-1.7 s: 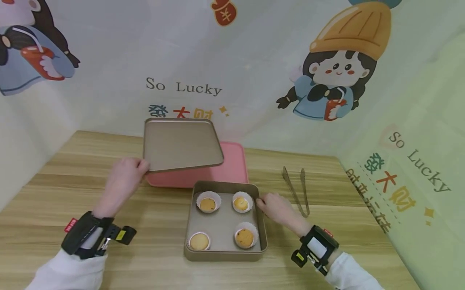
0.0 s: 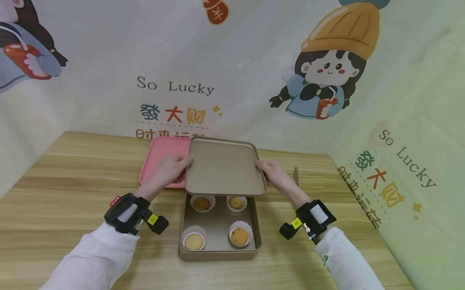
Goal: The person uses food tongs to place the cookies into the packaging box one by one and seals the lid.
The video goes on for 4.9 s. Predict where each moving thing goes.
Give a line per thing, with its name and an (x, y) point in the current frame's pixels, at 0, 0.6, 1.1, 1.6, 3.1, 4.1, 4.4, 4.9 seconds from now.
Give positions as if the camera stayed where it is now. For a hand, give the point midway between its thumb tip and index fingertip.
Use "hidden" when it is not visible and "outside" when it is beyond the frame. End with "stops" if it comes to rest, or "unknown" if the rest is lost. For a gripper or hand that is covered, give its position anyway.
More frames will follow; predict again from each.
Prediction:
square gold metal tin lid: (225, 166) (223, 154) (221, 167) (224, 188) (221, 211) stops
right hand: (249, 166) (250, 151) (246, 161) (244, 181) (241, 202) stops

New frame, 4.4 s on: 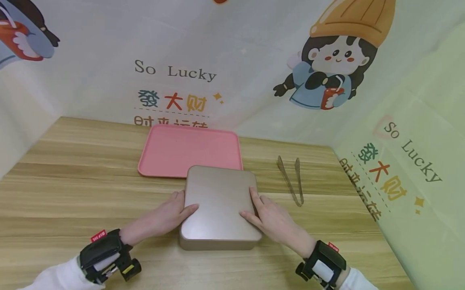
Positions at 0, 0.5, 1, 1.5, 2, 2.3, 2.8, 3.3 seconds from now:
left hand: (191, 191) (193, 194) (192, 196) (193, 198) (191, 200) (187, 182) (176, 140) (171, 137)
right hand: (241, 196) (241, 196) (241, 195) (240, 194) (242, 193) (246, 180) (249, 144) unknown

